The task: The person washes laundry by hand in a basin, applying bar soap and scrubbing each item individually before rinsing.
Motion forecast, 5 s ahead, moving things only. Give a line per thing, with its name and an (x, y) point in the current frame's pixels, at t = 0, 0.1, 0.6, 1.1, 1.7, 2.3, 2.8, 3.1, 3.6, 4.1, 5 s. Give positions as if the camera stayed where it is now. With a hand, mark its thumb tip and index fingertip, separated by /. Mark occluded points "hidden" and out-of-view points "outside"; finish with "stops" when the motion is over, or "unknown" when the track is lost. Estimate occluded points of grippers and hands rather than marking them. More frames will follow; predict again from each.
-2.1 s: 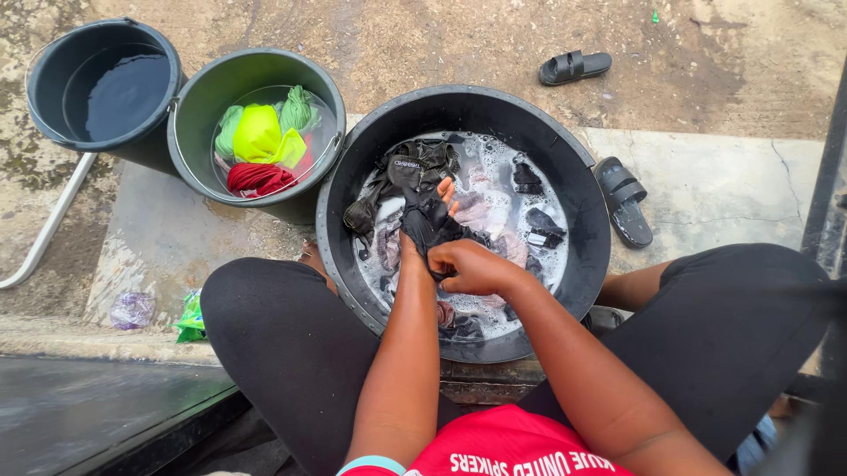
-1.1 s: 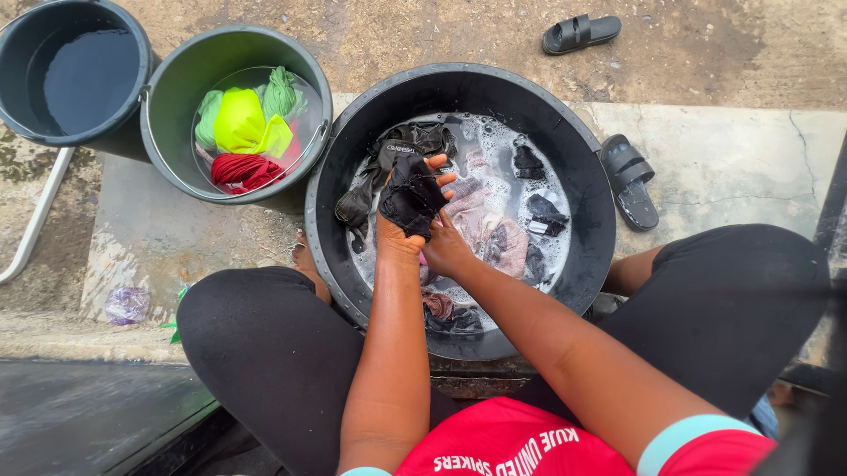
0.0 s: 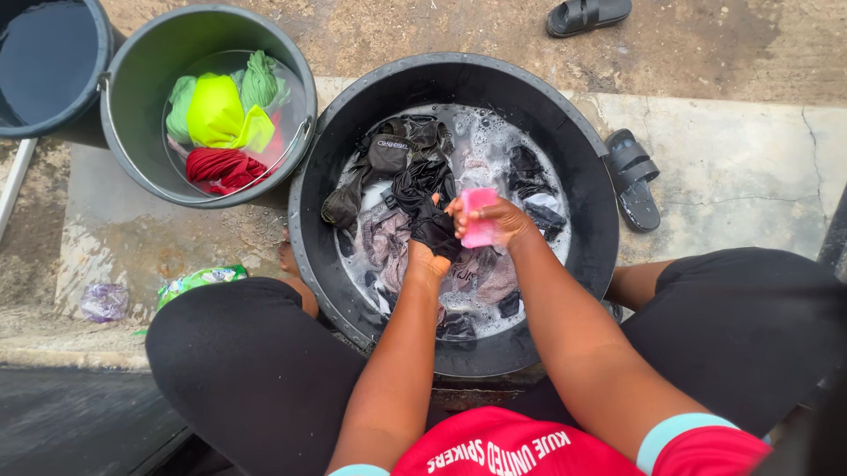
black underwear with lettered waistband: (429, 212) (423, 194) (418, 199) (447, 225) (450, 246) (510, 237) (451, 249) (438, 257) (471, 243) (441, 235) (435, 226)
pink bar of soap: (479, 217) (451, 229) (425, 251) (440, 257) (408, 307) stops
left hand: (433, 205)/(452, 206) (432, 203)/(444, 191) (444, 210)/(472, 200) (502, 235)/(522, 233) (508, 247)/(524, 251) (479, 238)/(476, 239) (437, 205)/(453, 225) (429, 210)/(445, 227) (449, 203)/(460, 220) (432, 190)/(450, 201) (425, 177)/(432, 200)
right hand: (471, 215)/(455, 208) (443, 239)/(429, 224) (420, 232)/(438, 202) (438, 228)/(447, 193) (436, 252)/(444, 251) (542, 175)/(545, 182) (426, 253)/(458, 268) (411, 281)/(440, 292) (452, 214)/(477, 240) (418, 260)/(450, 272) (414, 234)/(449, 252)

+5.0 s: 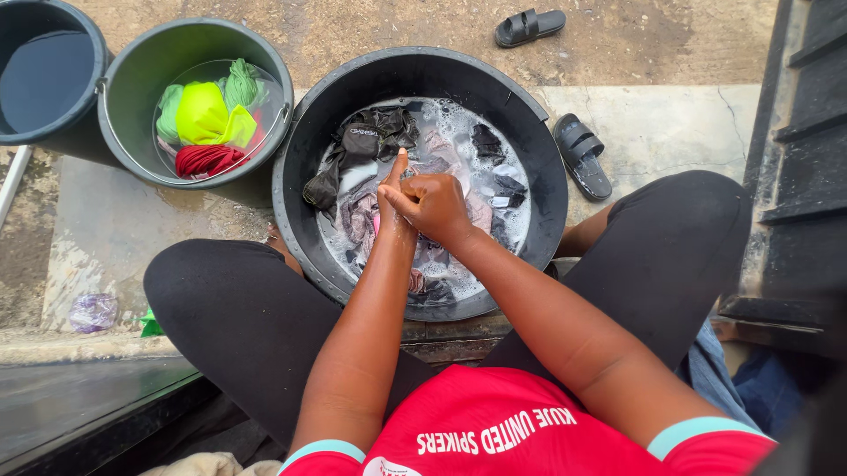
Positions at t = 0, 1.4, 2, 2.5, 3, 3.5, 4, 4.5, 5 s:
black underwear with lettered waistband: (410, 188) (421, 202) (432, 243) (438, 228) (455, 215) (417, 232) (420, 216) (444, 201) (445, 179)
left hand: (400, 149)/(408, 172) (408, 177)/(413, 204) (410, 185)/(425, 194) (415, 179)/(429, 185) (442, 174)/(457, 181) (408, 183)/(436, 177) (419, 184)/(436, 183) (427, 163)/(440, 164) (400, 144)/(383, 145)
right hand: (390, 186)/(423, 205) (412, 205)/(426, 225) (417, 181)/(427, 201) (418, 177)/(433, 202) (472, 148)/(466, 153) (394, 221)/(409, 237) (399, 186)/(423, 207) (430, 159)/(453, 168) (478, 162)/(492, 161)

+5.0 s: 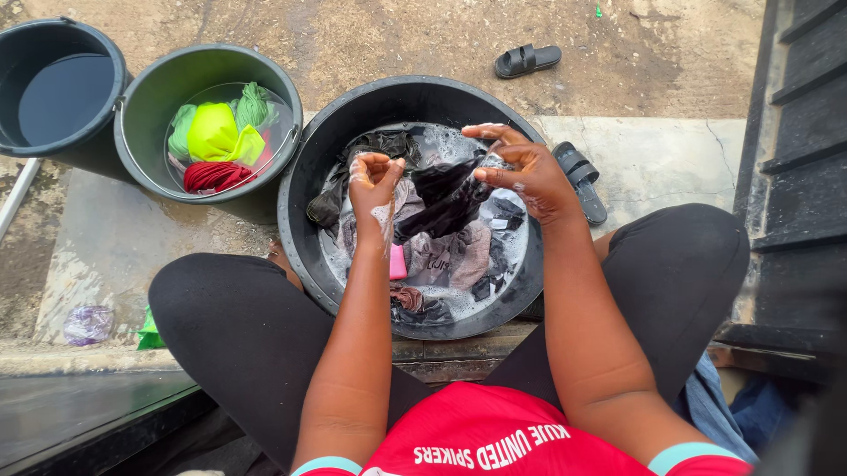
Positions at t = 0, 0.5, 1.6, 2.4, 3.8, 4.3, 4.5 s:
black underwear with lettered waistband: (445, 196) (438, 228) (455, 222) (435, 228) (453, 206) (439, 183) (434, 179)
left hand: (401, 161)/(385, 161) (426, 207)/(443, 210) (437, 210)/(437, 219) (416, 212)/(435, 215) (427, 180)/(433, 181) (413, 193)/(402, 181) (430, 201)/(424, 179)
right hand: (477, 181)/(490, 180) (421, 205)/(444, 219) (457, 195)/(457, 182) (416, 207)/(435, 212) (467, 171)/(478, 166) (459, 190)/(466, 175) (443, 216)/(446, 183)

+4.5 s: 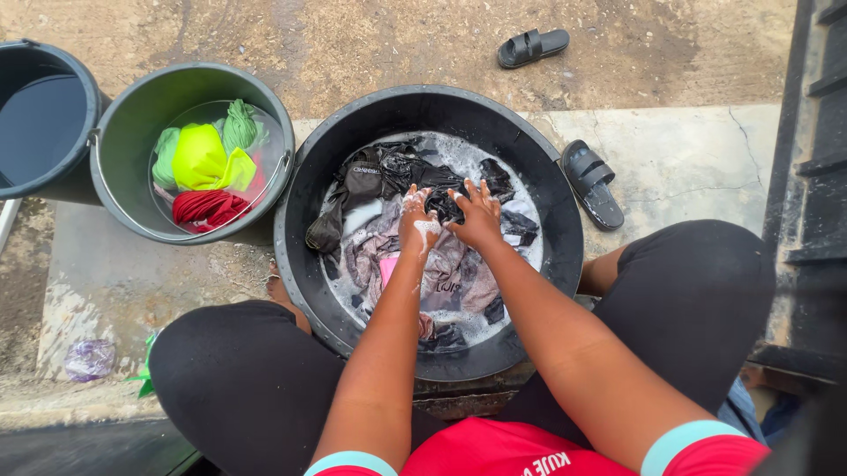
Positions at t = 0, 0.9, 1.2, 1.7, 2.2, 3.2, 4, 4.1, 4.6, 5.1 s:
black underwear with lettered waistband: (437, 189) (452, 188) (414, 228) (454, 228) (451, 200) (455, 191) (456, 243) (419, 240) (455, 188) (442, 185)
left hand: (434, 213)/(426, 189) (426, 194)/(425, 194) (417, 193)/(440, 189) (441, 218)/(453, 219) (406, 169)/(419, 180) (412, 213)/(425, 219) (435, 210)/(444, 209) (422, 212)/(437, 215) (420, 193)/(424, 192) (412, 226)/(423, 225)
right hand: (448, 229)/(450, 194) (460, 187)/(465, 172) (403, 264)/(403, 242) (448, 228)/(450, 220) (487, 166)/(498, 164) (472, 195)/(470, 178) (454, 226)/(452, 210) (410, 270)/(416, 251) (477, 169)/(483, 158) (444, 214)/(451, 180)

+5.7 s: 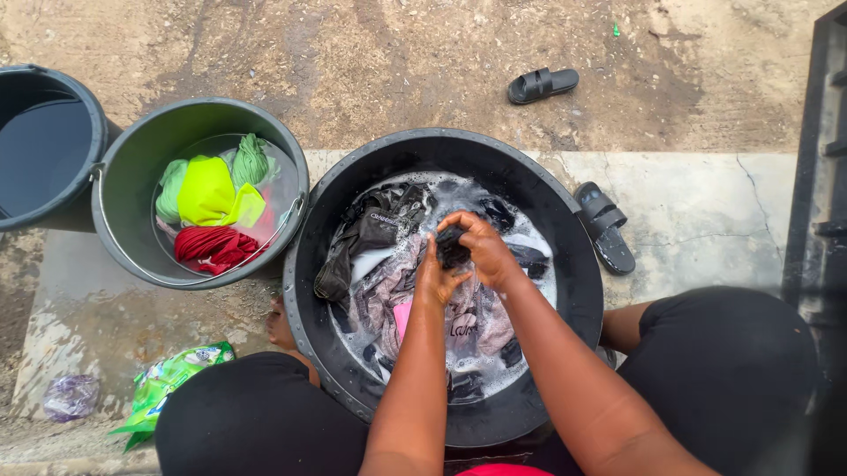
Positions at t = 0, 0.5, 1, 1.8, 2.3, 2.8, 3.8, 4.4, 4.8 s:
black underwear with lettered waistband: (451, 247) (470, 293) (441, 220) (454, 227) (463, 273) (469, 269) (454, 213) (467, 276) (471, 318)
left hand: (429, 239)/(448, 241) (456, 262)/(466, 264) (446, 260)/(430, 243) (422, 239)/(418, 241) (439, 260)/(453, 259) (449, 241)/(460, 243) (441, 230)/(434, 226) (462, 253)/(472, 264) (481, 313)/(483, 304)
right hand: (456, 243)/(442, 229) (465, 252)/(476, 258) (479, 222)/(485, 205) (464, 226)/(474, 209) (463, 240)/(474, 239) (470, 220)/(480, 224) (484, 214)/(474, 200) (464, 246)/(456, 237) (472, 302)/(440, 281)

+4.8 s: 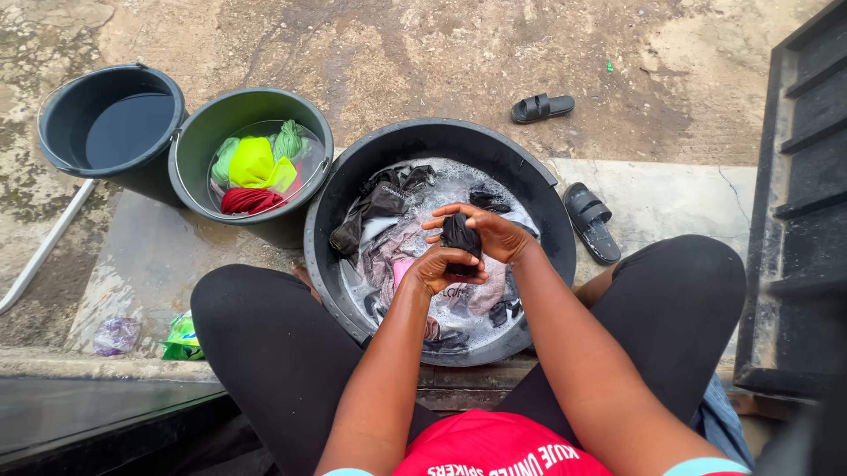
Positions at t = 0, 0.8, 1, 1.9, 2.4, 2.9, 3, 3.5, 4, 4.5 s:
black underwear with lettered waistband: (461, 242) (463, 244) (461, 245) (452, 240) (291, 133) (285, 129) stops
pink bar of soap: (402, 272) (402, 272) (402, 272) (402, 272) (402, 272) (402, 272) (412, 269) (415, 257) (465, 188) hidden
left hand: (473, 260)/(476, 256) (477, 246)/(463, 240) (476, 251)/(461, 239) (466, 259)/(450, 249) (321, 134)/(299, 150) (404, 130)/(369, 113) (422, 126)/(390, 99) (453, 149)/(442, 121) (432, 125)/(423, 105) (419, 112)/(409, 92)
right hand: (461, 228)/(438, 216) (444, 195)/(458, 224) (452, 189)/(458, 225) (460, 209)/(445, 224) (444, 202)/(433, 205) (419, 237)/(422, 239) (407, 264)/(426, 249) (418, 272)/(419, 247) (453, 185)/(462, 171) (382, 214)/(393, 200)

